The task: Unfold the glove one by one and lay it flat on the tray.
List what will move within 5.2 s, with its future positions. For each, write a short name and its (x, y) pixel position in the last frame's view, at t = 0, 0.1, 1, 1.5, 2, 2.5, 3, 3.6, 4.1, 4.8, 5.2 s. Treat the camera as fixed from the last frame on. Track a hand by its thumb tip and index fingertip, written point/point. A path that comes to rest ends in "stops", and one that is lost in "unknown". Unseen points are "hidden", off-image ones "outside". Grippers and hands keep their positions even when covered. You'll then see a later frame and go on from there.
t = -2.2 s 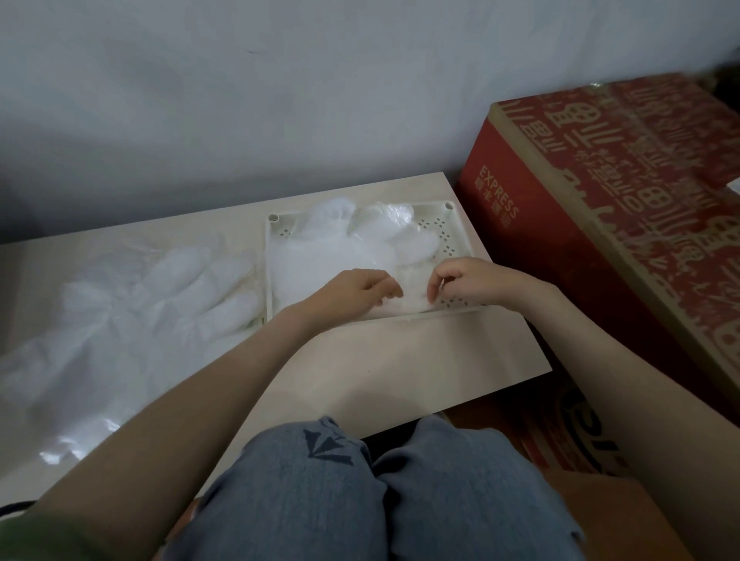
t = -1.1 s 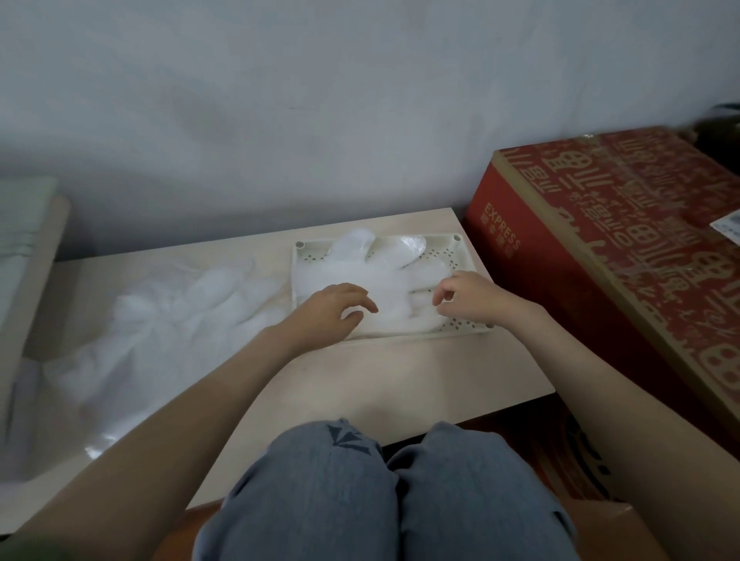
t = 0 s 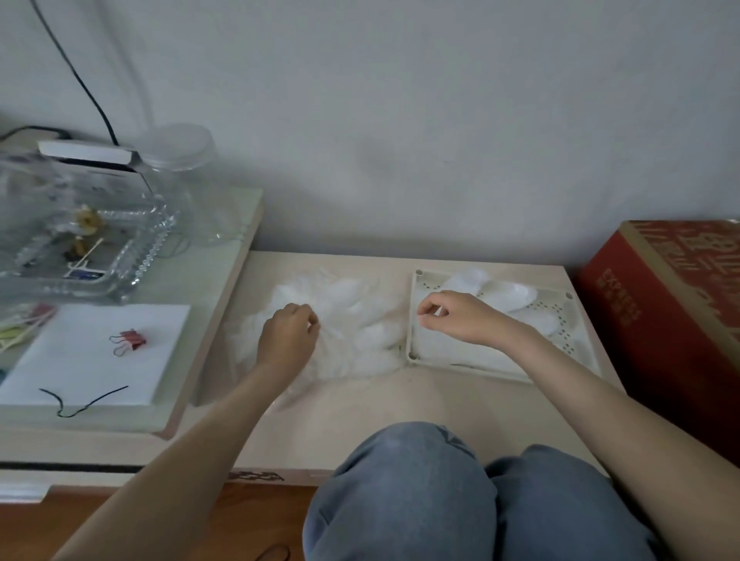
clear plastic glove: (318, 324) (327, 321) (528, 290) (512, 302) (503, 313) (497, 317) (506, 320) (502, 319) (490, 316) stops
left hand: (311, 318)/(309, 320) (328, 304)/(325, 306) (466, 267)/(443, 273) (443, 289)/(439, 299) (441, 288)/(434, 294) (444, 302)/(432, 291) (475, 340)/(465, 305) (474, 342)/(466, 307) (474, 344)/(468, 307) (473, 346)/(467, 307) (382, 315)/(378, 297)
right hand: (419, 316)/(418, 317) (412, 302)/(414, 313) (531, 279)/(526, 285) (531, 306)/(537, 308) (536, 329)/(536, 317) (535, 330)/(535, 323) (530, 359)/(541, 338) (541, 356)/(536, 320) (569, 322)/(560, 295) (512, 345)/(530, 318) (488, 319)/(488, 316)

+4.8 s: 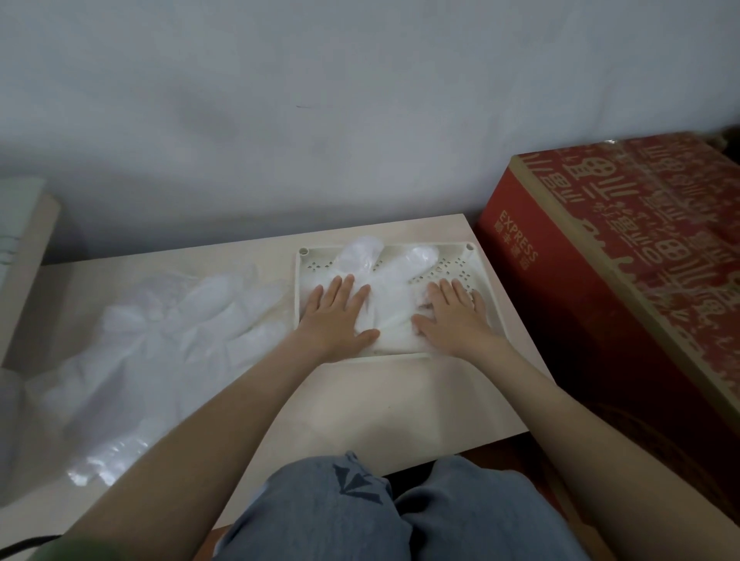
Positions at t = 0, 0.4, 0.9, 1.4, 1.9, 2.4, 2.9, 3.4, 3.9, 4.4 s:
clear plastic glove: hidden hidden (169, 355) (305, 292) (369, 293) (375, 302) (381, 307) (374, 307) (372, 287) (375, 295)
left hand: (375, 326)/(365, 281) (254, 318)/(246, 295) (162, 367)/(155, 376) (327, 311)/(311, 315) (341, 259)/(311, 250) (328, 283)/(331, 292) (362, 275)/(382, 271) (363, 265)/(392, 256) (316, 264)/(332, 252) (316, 279)/(330, 266)
right hand: (416, 315)/(432, 279) (381, 296)/(384, 290) (320, 328)/(318, 327) (328, 249)/(301, 269) (396, 277)/(385, 254) (421, 272)/(426, 262) (401, 268)/(425, 226) (390, 280)/(363, 241) (408, 215)/(412, 213) (409, 275)/(413, 283)

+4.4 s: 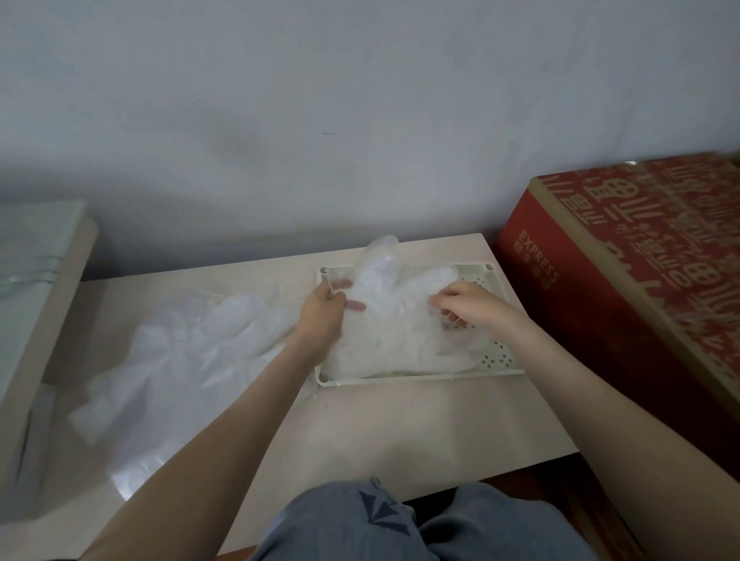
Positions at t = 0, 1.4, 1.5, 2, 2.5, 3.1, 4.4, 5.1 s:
left hand: (337, 298)/(352, 286) (339, 310)/(352, 299) (343, 303)/(357, 295) (338, 304)/(353, 296) (358, 301)/(373, 293) (341, 306)/(344, 291) (388, 329)/(370, 288) (216, 404)/(197, 382)
right hand: (429, 296)/(433, 304) (440, 297)/(434, 286) (425, 308)/(420, 287) (464, 349)/(450, 310) (420, 302)/(416, 286) (410, 273)/(417, 277) (397, 325)/(410, 286) (319, 334)/(319, 304)

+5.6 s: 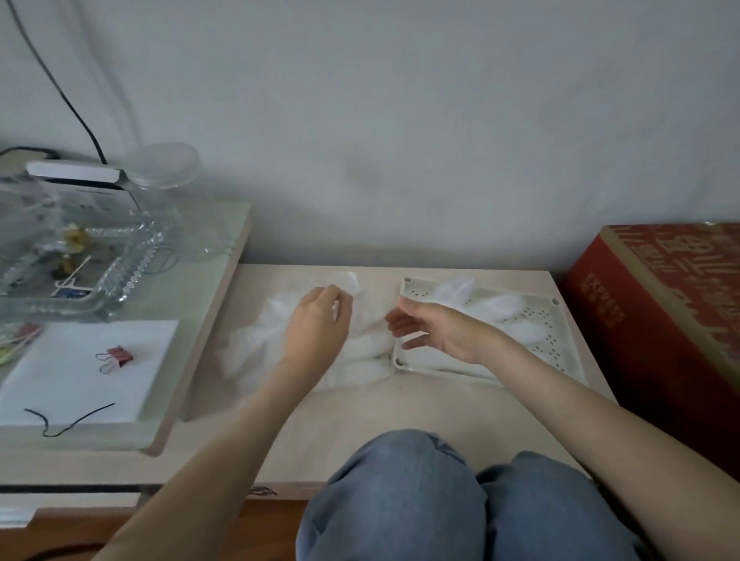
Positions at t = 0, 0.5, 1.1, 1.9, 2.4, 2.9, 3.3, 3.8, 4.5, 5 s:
clear plastic glove: (333, 324) (453, 297) (461, 327) (452, 331) (450, 332) (455, 333) (470, 342) (474, 336) stops
left hand: (342, 296)/(340, 308) (469, 302)/(483, 305) (444, 298)/(443, 304) (422, 292)/(429, 282) (430, 288)/(446, 293) (427, 310)/(434, 286) (461, 343)/(457, 311) stops
right hand: (395, 296)/(389, 320) (478, 277)/(457, 270) (491, 313)/(483, 306) (488, 319)/(490, 320) (458, 309)/(478, 272) (463, 289)/(468, 295) (474, 305)/(493, 316) (493, 339)/(482, 335) (517, 343)/(541, 343) (483, 307)/(484, 318)

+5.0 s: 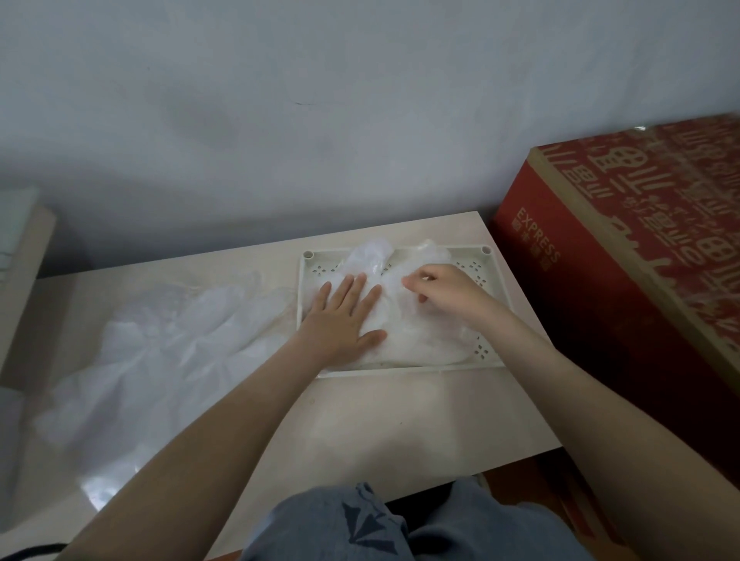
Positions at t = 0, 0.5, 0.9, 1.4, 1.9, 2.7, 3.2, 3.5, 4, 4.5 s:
clear plastic glove: (399, 312) (397, 310) (399, 310) (399, 309) (400, 309) (389, 305) (394, 316) (385, 306) stops
left hand: (386, 327)/(377, 282) (384, 330)/(377, 282) (388, 329)/(377, 282) (386, 331)/(378, 282) (387, 327)/(378, 282) (378, 315)/(379, 283) (384, 323)/(379, 284) (389, 335)/(378, 284) (392, 346)/(378, 283) (394, 334)/(377, 278)
right hand: (402, 276)/(406, 287) (438, 250)/(436, 247) (395, 290)/(398, 284) (413, 283)/(434, 283) (457, 280)/(455, 281) (392, 347)/(388, 335) (423, 319)/(399, 307) (460, 324)/(447, 333) (395, 291)/(381, 281) (389, 325)/(404, 285)

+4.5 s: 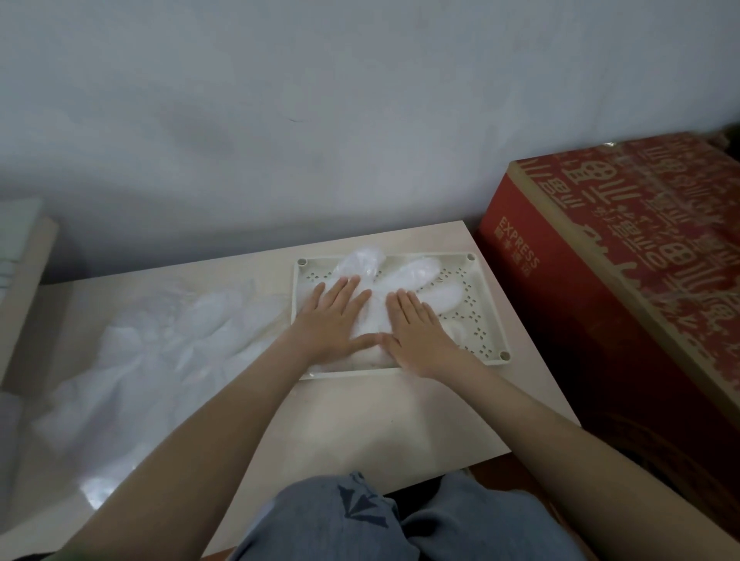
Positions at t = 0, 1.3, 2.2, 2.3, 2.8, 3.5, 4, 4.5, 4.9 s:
clear plastic glove: hidden (173, 356) (362, 318) (360, 319) (378, 316) stops
left hand: (384, 336)/(368, 284) (186, 307)/(187, 313) (350, 273)/(316, 240) (358, 278)/(350, 272) (360, 261)/(351, 265) (370, 326)/(353, 303) (374, 322)/(366, 278) (379, 325)/(366, 277) (382, 327)/(366, 279)
right hand: (380, 329)/(394, 290) (233, 303)/(244, 319) (398, 281)/(389, 275) (403, 285)/(394, 277) (409, 283)/(414, 269) (397, 294)/(404, 294) (417, 250)/(423, 274) (438, 256)/(436, 253) (383, 328)/(378, 289)

